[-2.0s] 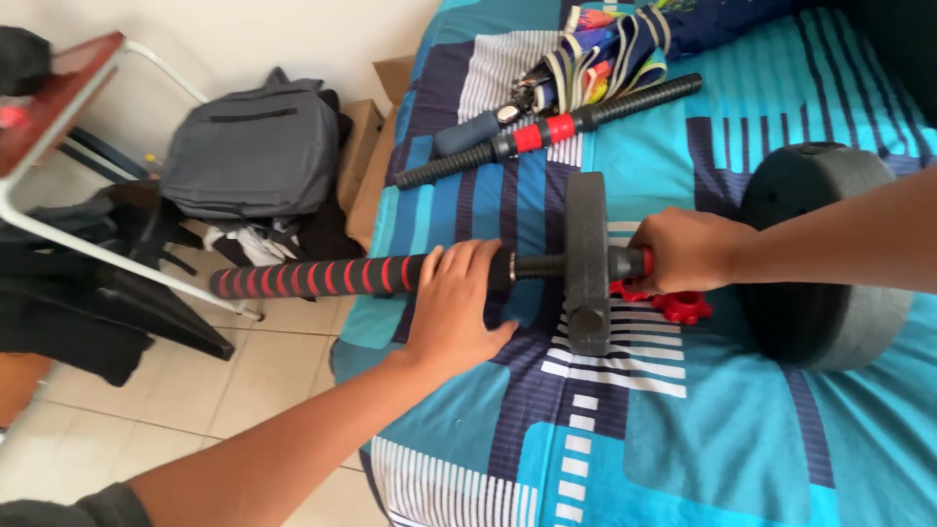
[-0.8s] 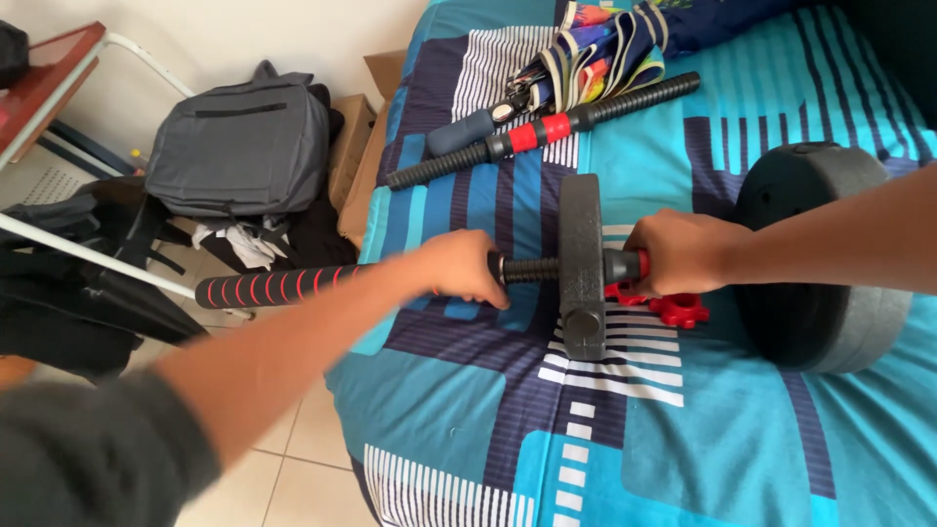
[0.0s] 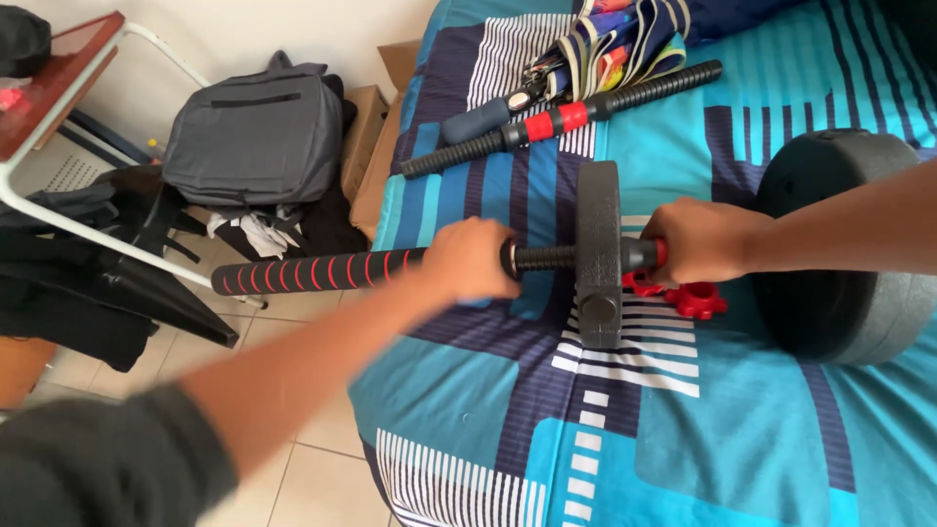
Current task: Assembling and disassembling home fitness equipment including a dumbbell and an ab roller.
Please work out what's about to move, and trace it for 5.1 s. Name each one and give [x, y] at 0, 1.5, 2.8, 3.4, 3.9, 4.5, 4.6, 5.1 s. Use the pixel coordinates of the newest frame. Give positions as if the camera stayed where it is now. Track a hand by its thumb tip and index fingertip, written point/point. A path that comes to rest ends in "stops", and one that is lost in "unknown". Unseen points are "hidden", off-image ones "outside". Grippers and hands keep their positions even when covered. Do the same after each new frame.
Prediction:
threaded dumbbell bar with red grip: [693, 252] [701, 241] [698, 246] [699, 246] [703, 246] [703, 245] [710, 244] [711, 244]
left hand: [516, 294]/[507, 266] [513, 296]/[515, 228] [512, 276]/[504, 260] [522, 302]/[516, 234] [518, 281]/[516, 266] [511, 282]/[498, 250] [507, 280]/[492, 274] [521, 305]/[507, 224]

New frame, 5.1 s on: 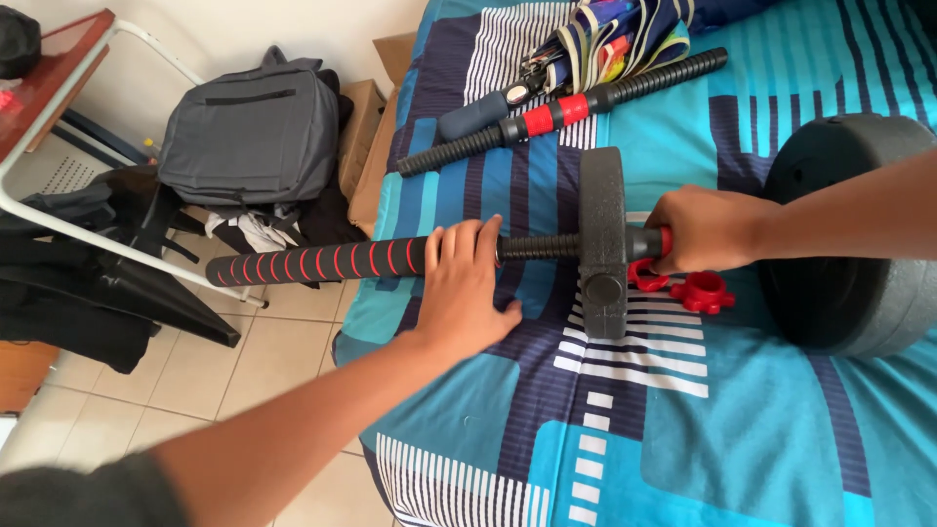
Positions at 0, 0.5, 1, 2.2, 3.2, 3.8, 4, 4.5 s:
black foam connector bar with red stripes: [356, 261] [371, 257] [363, 255] [372, 254] [565, 26] [544, 45] stops
small black weight plate: [602, 243] [602, 243] [602, 243] [602, 243] [602, 243] [620, 230] [622, 231] [592, 223]
large black weight plate: [852, 234] [852, 234] [852, 234] [852, 234] [852, 234] [873, 231] [869, 231] [862, 229]
left hand: [514, 301]/[497, 222] [508, 269]/[503, 269] [529, 300]/[504, 223] [467, 264]/[468, 252] [495, 121]/[541, 115] [571, 270]/[571, 271] [540, 270]/[577, 306] [574, 250]/[605, 250]
right hand: [654, 276]/[655, 255] [657, 272]/[655, 249] [661, 272]/[658, 251] [654, 272]/[660, 254] [660, 263]/[662, 244] [668, 265]/[668, 246] stops

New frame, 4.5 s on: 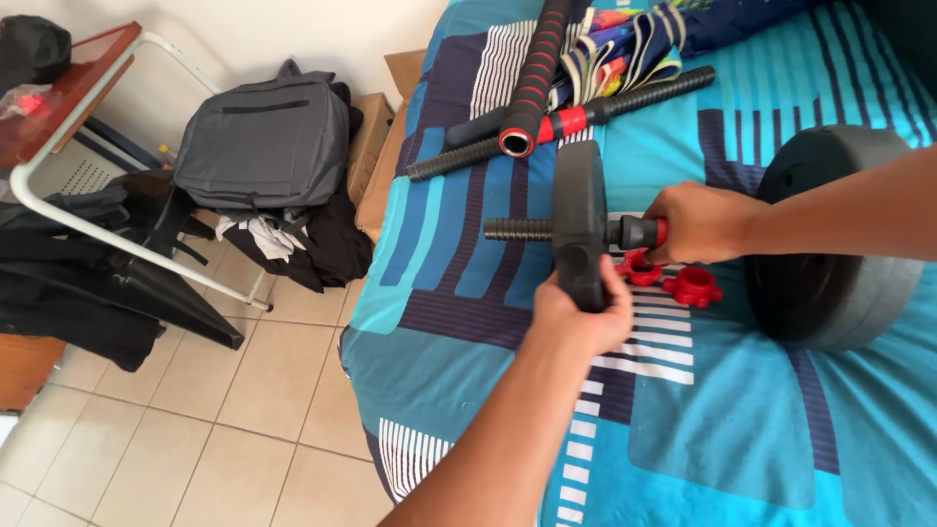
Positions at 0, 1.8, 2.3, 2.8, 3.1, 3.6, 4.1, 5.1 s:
small black weight plate: [580, 227] outside outside outside outside outside outside hidden
threaded dumbbell bar with red grip: [695, 231] [752, 168] stops
large black weight plate: [834, 237] outside stops
left hand: [567, 255]/[595, 255] outside outside outside outside outside outside [755, 323]/[766, 291]

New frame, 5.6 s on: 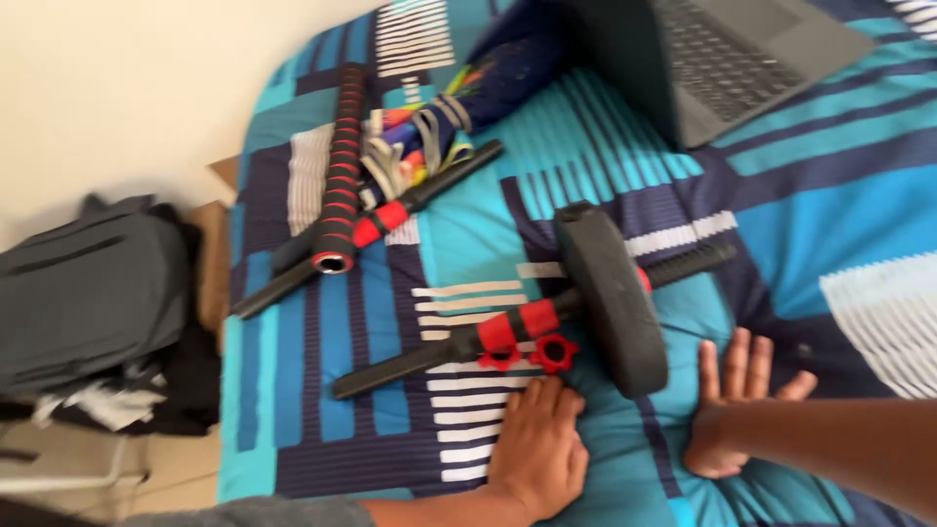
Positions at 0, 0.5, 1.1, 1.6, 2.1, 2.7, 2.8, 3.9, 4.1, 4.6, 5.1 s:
threaded dumbbell bar with red grip: [517, 325] [517, 325] [508, 332] [482, 317] stops
large black weight plate: [611, 299] [611, 299] [592, 308] [559, 302] [559, 310] [559, 312] stops
red star-shaped collar nut: [643, 280] [630, 287] [614, 296] [587, 281] [591, 277] [594, 278] [600, 278] [601, 274] stops
left hand: [575, 441]/[575, 408] [581, 452]/[579, 415] [534, 354]/[518, 324] [503, 335]/[511, 294] [504, 336]/[506, 304] [498, 337]/[501, 317] stops
right hand: [715, 443]/[702, 336] [725, 430]/[728, 360] [684, 428]/[683, 374] [705, 454]/[684, 347] [593, 322]/[604, 319] [615, 307]/[587, 289] [618, 303]/[588, 285] [596, 245]/[591, 237] [605, 264]/[595, 269] [656, 230]/[620, 251] [631, 253]/[605, 263]

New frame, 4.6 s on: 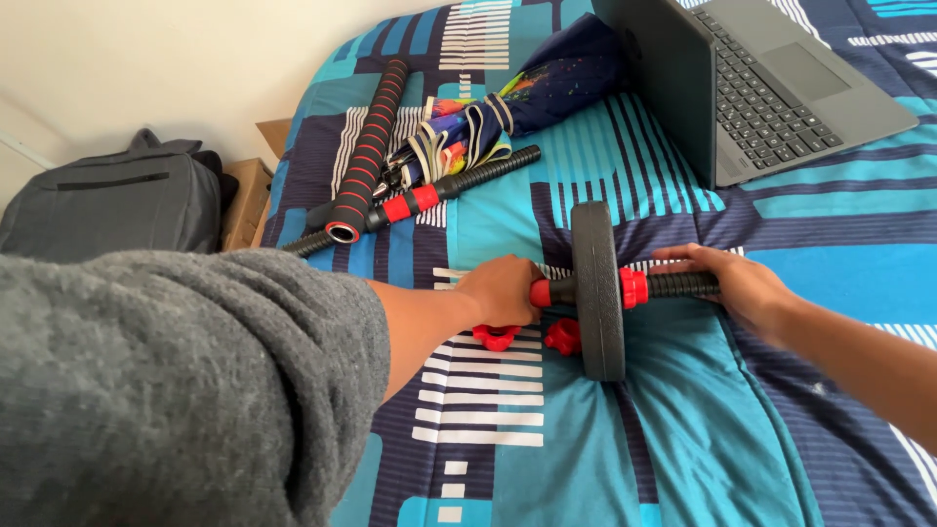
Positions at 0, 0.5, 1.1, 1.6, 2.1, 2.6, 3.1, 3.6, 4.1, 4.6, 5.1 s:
red star-shaped collar nut: [632, 287] [633, 290] [635, 292] [639, 296] [642, 298] stops
right hand: [692, 249]/[655, 262] [663, 269]/[636, 274] [666, 274]/[631, 273] [663, 278]/[626, 274] [653, 275]/[630, 286] [655, 285]/[637, 286] [669, 283]/[638, 284] [671, 277]/[640, 282] [666, 274]/[635, 281] [668, 279]/[637, 284] [669, 255]/[643, 261]

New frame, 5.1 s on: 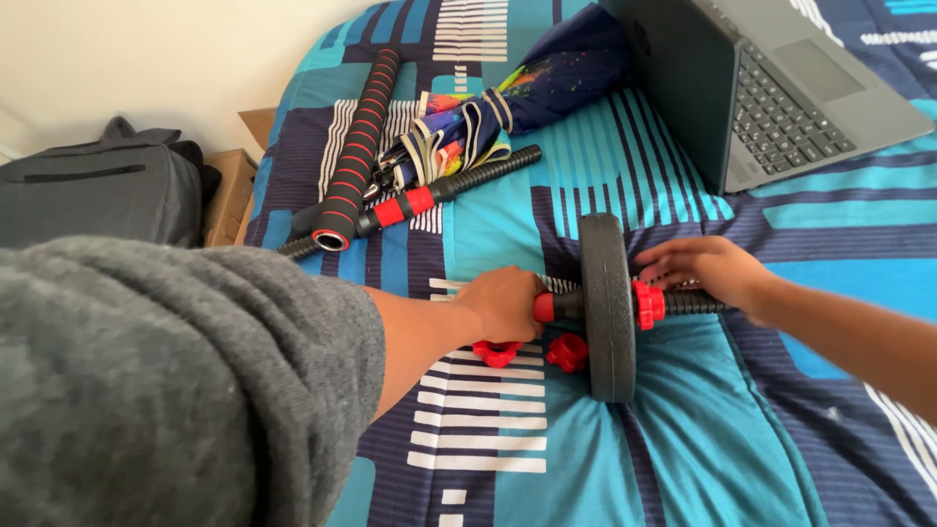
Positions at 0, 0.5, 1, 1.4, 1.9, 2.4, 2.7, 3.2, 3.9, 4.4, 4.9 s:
right hand: [673, 260]/[645, 264] [662, 329]/[655, 371] [654, 336]/[660, 386] [651, 336]/[658, 385] [648, 343]/[653, 384] [650, 333]/[648, 382] [650, 325]/[644, 380] [649, 334]/[646, 379] [652, 352]/[649, 378] [653, 347]/[650, 377] [657, 319]/[645, 372]

